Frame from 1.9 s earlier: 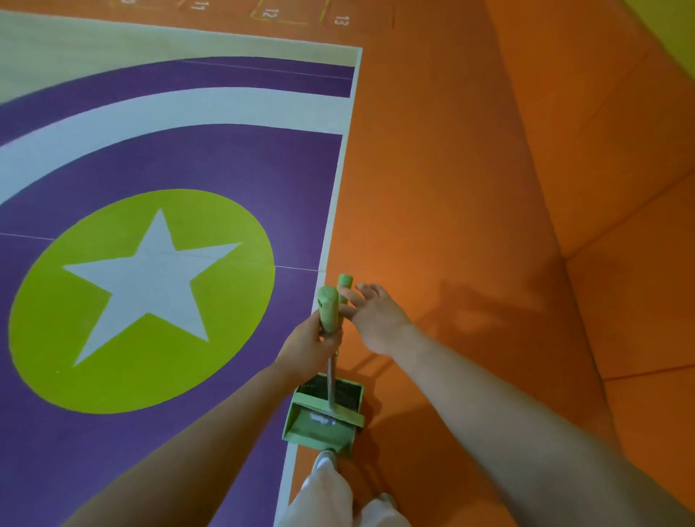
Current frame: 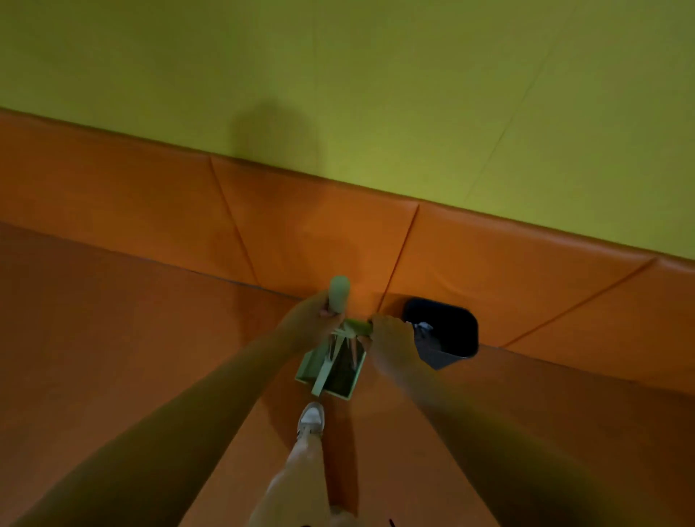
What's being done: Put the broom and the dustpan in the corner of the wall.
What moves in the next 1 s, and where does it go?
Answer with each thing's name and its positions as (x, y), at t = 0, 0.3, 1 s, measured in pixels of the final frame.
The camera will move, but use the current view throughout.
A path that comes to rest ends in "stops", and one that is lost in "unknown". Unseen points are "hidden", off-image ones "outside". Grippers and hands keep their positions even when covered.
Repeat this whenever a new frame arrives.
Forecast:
green broom: hidden (349, 292) (348, 256)
green long-handled dustpan: hidden (352, 322) (349, 289)

